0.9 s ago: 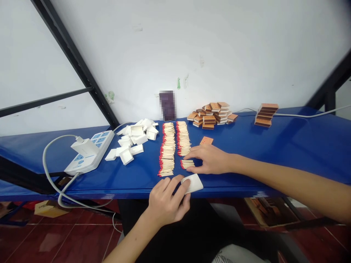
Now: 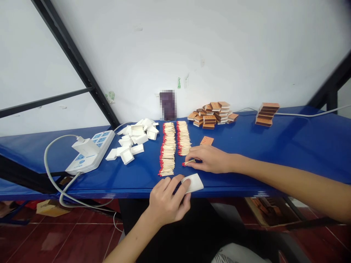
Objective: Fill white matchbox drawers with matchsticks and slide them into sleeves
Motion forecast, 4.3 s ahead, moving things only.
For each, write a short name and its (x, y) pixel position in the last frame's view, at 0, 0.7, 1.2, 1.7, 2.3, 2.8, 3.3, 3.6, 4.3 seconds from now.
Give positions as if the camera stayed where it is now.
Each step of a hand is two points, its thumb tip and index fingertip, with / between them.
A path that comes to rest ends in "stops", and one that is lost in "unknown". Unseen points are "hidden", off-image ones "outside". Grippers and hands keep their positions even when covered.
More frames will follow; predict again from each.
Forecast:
small bunch of red-tipped matchsticks: (189, 162) (190, 163) (191, 163) (191, 161) (190, 174) (190, 180) (190, 185) (189, 185) (192, 183)
left hand: (186, 192)/(189, 182) (186, 192)/(190, 181) (186, 192)/(190, 181) (186, 190)/(188, 175) (186, 188)/(184, 170) (187, 189)/(186, 174) (186, 189)/(188, 181) stops
right hand: (188, 165)/(187, 166) (188, 165)/(189, 166) (190, 166)/(190, 166) (190, 165)/(192, 165) (193, 177)/(192, 177) (192, 185)/(191, 185) (193, 184)/(189, 186) (194, 183)/(191, 189) (195, 165)/(194, 170)

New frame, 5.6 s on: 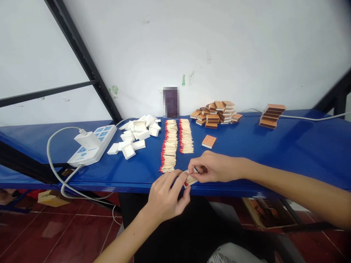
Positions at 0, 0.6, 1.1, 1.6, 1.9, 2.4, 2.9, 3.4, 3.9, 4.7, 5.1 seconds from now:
right hand: (196, 177)/(195, 179) (191, 164)/(192, 167) (194, 151)/(190, 150) (193, 153)/(191, 153) (193, 154)/(190, 154) (192, 155)/(191, 157) (192, 155)/(189, 155) (192, 156)/(187, 157) (194, 156)/(188, 159) (196, 155)/(185, 153) (195, 156)/(187, 156)

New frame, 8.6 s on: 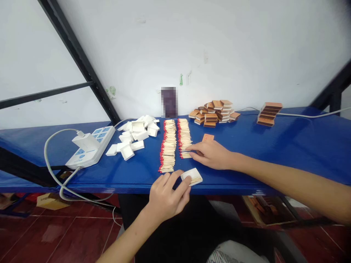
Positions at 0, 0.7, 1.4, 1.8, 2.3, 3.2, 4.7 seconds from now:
small bunch of red-tipped matchsticks: (186, 155) (186, 155) (186, 155) (186, 155) (187, 157) (195, 159) (195, 156)
left hand: (186, 186)/(190, 178) (186, 186)/(190, 178) (185, 187)/(190, 179) (185, 187)/(190, 178) (186, 186)/(191, 178) (188, 187)/(192, 179) (186, 186)/(187, 170)
right hand: (191, 154)/(185, 153) (191, 154)/(187, 156) (191, 154)/(185, 153) (190, 156)/(185, 153) (191, 160)/(187, 160) (196, 160)/(197, 161) (199, 162)/(200, 158)

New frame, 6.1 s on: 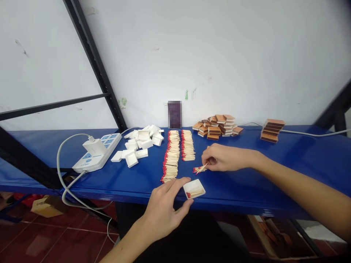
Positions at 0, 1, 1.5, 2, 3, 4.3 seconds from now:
small bunch of red-tipped matchsticks: (201, 169) (193, 190) stops
right hand: (210, 167)/(210, 171) (200, 190)/(202, 195) (194, 189)/(194, 188) (193, 186)/(193, 188) (202, 172)/(201, 174) (202, 170)/(205, 172)

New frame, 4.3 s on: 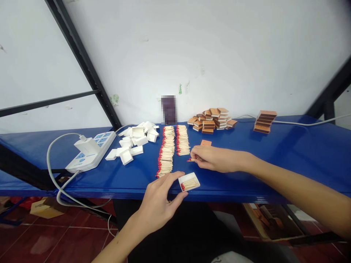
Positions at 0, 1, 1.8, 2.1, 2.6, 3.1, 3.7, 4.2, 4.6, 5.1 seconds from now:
a few red-tipped matchsticks: (192, 160) (188, 181) hidden hidden hidden hidden hidden hidden hidden hidden
single matchstick: hidden (199, 178) (192, 162) (188, 179) (187, 181) hidden hidden hidden hidden hidden
left hand: (184, 191)/(184, 175) (184, 191)/(179, 188) (184, 190)/(183, 177) (183, 191)/(185, 183) (183, 191)/(187, 180) (183, 191)/(189, 182) (182, 192)/(190, 182) (183, 192)/(188, 182) stops
right hand: (196, 163)/(199, 165) (203, 173)/(200, 175) (195, 161)/(199, 165) (191, 181)/(188, 181) (190, 182)/(190, 182) (193, 184)/(198, 186) (191, 157)/(189, 159) (190, 159)/(185, 159) (190, 159)/(185, 158) (190, 159)/(183, 156)

